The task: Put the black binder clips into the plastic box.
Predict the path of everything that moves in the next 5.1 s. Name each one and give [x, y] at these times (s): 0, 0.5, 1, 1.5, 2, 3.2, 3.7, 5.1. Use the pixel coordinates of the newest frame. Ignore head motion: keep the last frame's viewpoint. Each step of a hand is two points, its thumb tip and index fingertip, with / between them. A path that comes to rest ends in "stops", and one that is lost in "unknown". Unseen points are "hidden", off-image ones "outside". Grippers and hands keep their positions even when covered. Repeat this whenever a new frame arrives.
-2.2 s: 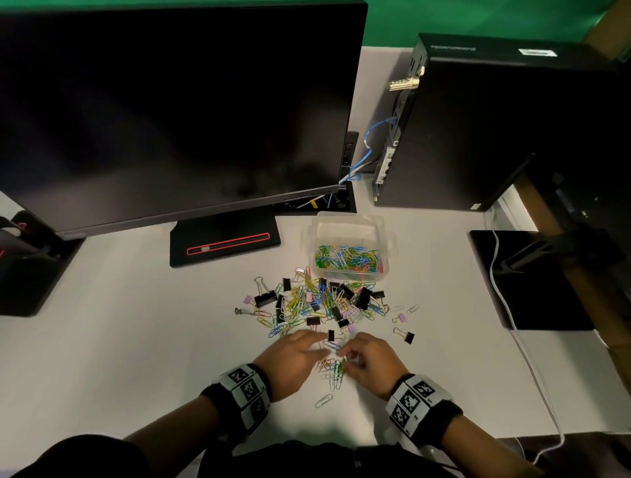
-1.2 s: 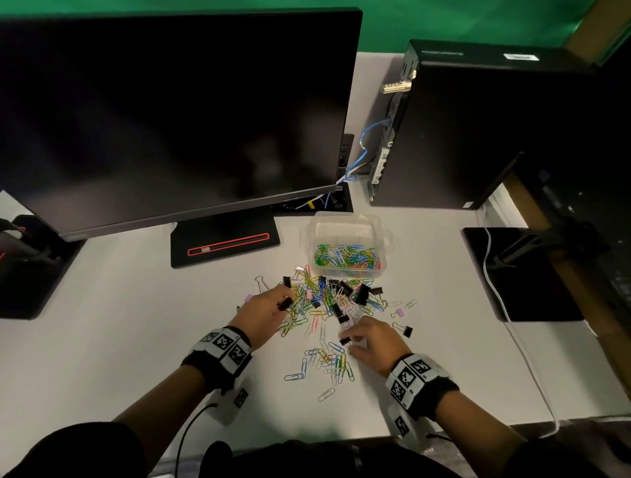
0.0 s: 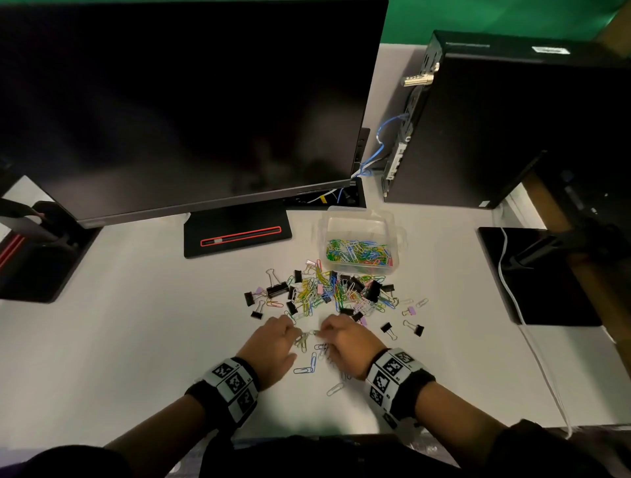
small black binder clip: [357, 316] [357, 316] [357, 316] [348, 325] [358, 311] stops
bunch of colored paper clips: [315, 357] [315, 357] [315, 357] [315, 357] [315, 357] [355, 319] [377, 269] hidden
left hand: [296, 351]/[299, 330] [297, 335]/[303, 307] [301, 352]/[321, 348] [281, 332]/[300, 317] [303, 388]/[308, 322] [332, 330]/[331, 324] [333, 319]/[338, 320] [330, 325]/[337, 316]
right hand: [334, 344]/[316, 331] [337, 328]/[315, 301] [341, 340]/[318, 317] [363, 326]/[346, 316] [353, 396]/[346, 326] [342, 351]/[345, 345] [366, 313]/[366, 308] [369, 317]/[353, 319]

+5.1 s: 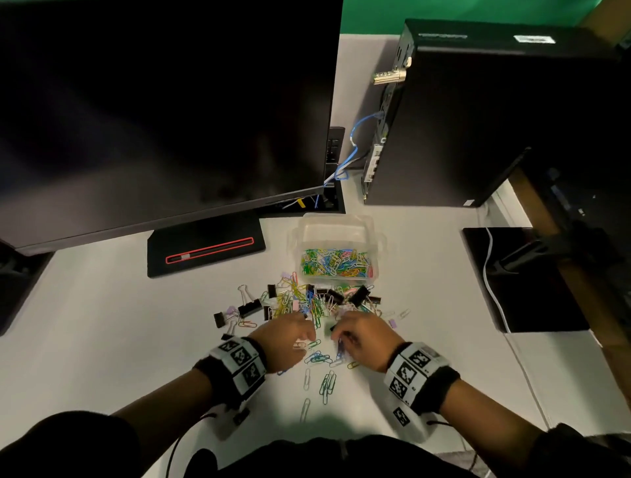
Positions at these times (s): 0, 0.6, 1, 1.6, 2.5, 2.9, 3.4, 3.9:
bunch of colored paper clips: [322, 369] [322, 369] [317, 385] [319, 378] [347, 316] [347, 264] hidden hidden
left hand: [305, 347]/[313, 335] [316, 408]/[323, 345] [313, 423]/[315, 356] [311, 380]/[313, 362] [308, 352]/[313, 342] [334, 289]/[332, 282] [322, 254]/[332, 247] [326, 285]/[338, 275]
right hand: [347, 336]/[330, 338] [344, 369]/[332, 350] [322, 419]/[326, 353] [320, 387]/[316, 366] [366, 309]/[366, 306] [364, 255]/[358, 252] [369, 283]/[364, 284] [357, 305]/[359, 291]

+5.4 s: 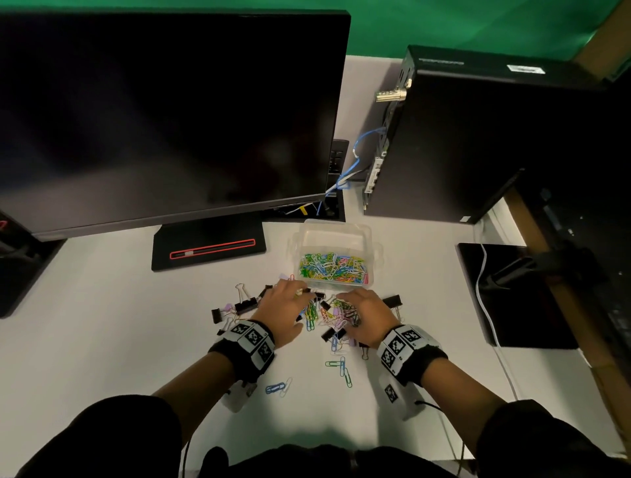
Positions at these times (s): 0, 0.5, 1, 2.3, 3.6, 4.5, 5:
small black binder clip: [328, 335] [328, 335] [328, 335] [328, 335] [315, 347] [293, 343] [277, 345]
bunch of colored paper clips: [325, 314] [332, 320] [330, 319] [329, 262] hidden hidden hidden
left hand: [300, 319]/[313, 291] [303, 314]/[318, 306] [309, 314]/[311, 313] [308, 244]/[323, 241] [321, 351]/[323, 339] [292, 349]/[309, 327] [255, 349]/[271, 344]
right hand: [348, 326]/[339, 291] [345, 334]/[338, 314] [345, 320]/[344, 316] [360, 271]/[337, 262] [329, 378]/[335, 350] [336, 370]/[333, 343] [341, 383]/[331, 363]

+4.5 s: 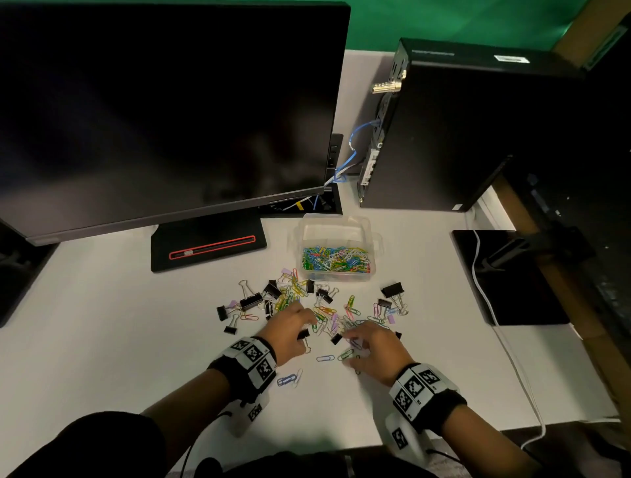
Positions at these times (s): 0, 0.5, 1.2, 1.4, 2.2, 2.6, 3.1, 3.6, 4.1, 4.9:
small black binder clip: [303, 334] [287, 337] [264, 342] [264, 342] [264, 342] [264, 342] [264, 342] [264, 342] [264, 342] hidden
left hand: [300, 340]/[315, 319] [264, 343]/[279, 337] [301, 363]/[303, 359] [304, 353]/[309, 352] [310, 382]/[326, 352] [333, 361]/[340, 335] [331, 357]/[331, 351] [332, 333]/[330, 333] [320, 246]/[323, 252] [323, 339]/[333, 303]
right hand: [345, 358]/[340, 333] [351, 371]/[339, 352] [353, 364]/[351, 359] [357, 361]/[351, 358] [359, 355]/[357, 351] [363, 358]/[358, 351] [364, 359]/[358, 362] [361, 318]/[358, 315] [373, 270]/[361, 270] [365, 332]/[346, 301]

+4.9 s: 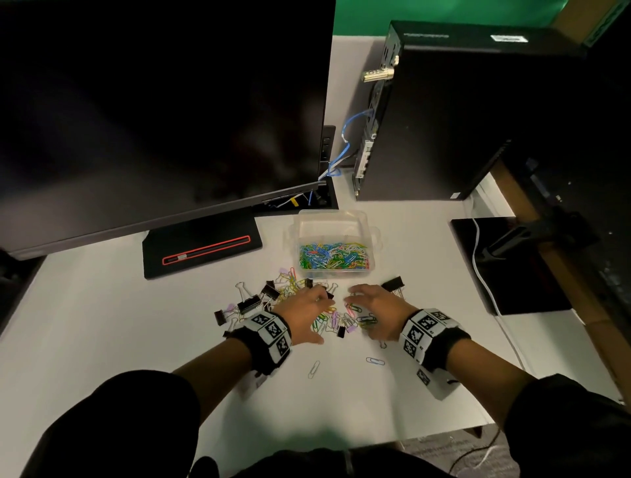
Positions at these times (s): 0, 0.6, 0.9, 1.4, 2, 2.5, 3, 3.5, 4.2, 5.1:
small black binder clip: [341, 332] [341, 332] [341, 332] [341, 332] [341, 332] [341, 332] [341, 332] [341, 332] [344, 332] [347, 354]
bunch of colored paper clips: [338, 319] [346, 322] [348, 319] [359, 284] [339, 246] hidden hidden hidden hidden hidden
small purple binder clip: hidden hidden hidden hidden hidden hidden hidden [349, 329] [355, 304] [365, 297]
left hand: [324, 338]/[333, 301] [318, 325]/[321, 317] [307, 316]/[321, 307] [325, 266]/[327, 273] [317, 227]/[326, 227] [300, 271]/[312, 265] [328, 346]/[330, 319] [348, 340]/[343, 321] [351, 309]/[351, 297] [356, 335]/[361, 308]
right hand: [366, 329]/[346, 298] [363, 321]/[358, 318] [363, 318]/[357, 314] [362, 288]/[359, 283] [352, 236]/[342, 232] [338, 270]/[331, 259] [362, 311]/[349, 306] [353, 336]/[348, 323] [354, 308]/[351, 309] [368, 294]/[357, 288]

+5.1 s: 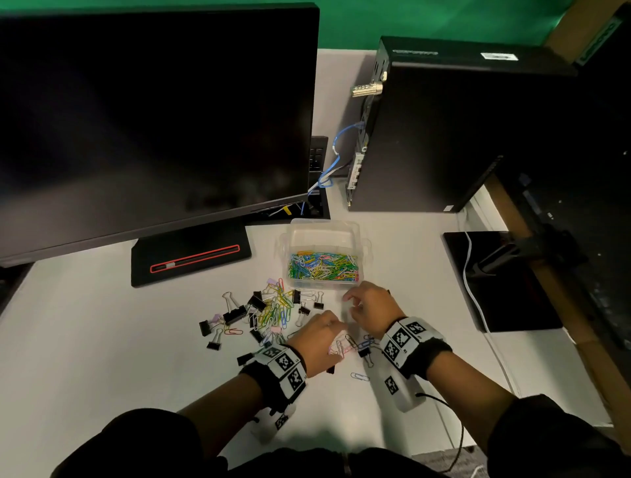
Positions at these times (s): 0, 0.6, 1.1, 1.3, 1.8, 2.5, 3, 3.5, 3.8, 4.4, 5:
small black binder clip: [330, 370] [329, 359] [336, 329] stops
small bunch of paper clips: hidden hidden [329, 381] [329, 381] [329, 381] [299, 367] [296, 378] [296, 378] [303, 383] [309, 381] [311, 365]
left hand: [341, 350]/[348, 322] [327, 355]/[331, 344] [319, 323]/[327, 313] [275, 328]/[301, 314] [265, 381]/[296, 354] [277, 352]/[284, 326] [275, 350]/[277, 333] [269, 356]/[279, 337] [290, 389]/[293, 350] [307, 388]/[314, 353] [303, 368]/[305, 354]
right hand: [355, 308]/[344, 301] [358, 361]/[341, 354] [351, 366]/[334, 354] [345, 378]/[326, 365] [341, 399]/[330, 366] [293, 385]/[292, 338] [291, 346]/[289, 338] [301, 350]/[280, 341] [319, 362]/[303, 357] [316, 396]/[312, 350] [326, 371]/[320, 361]

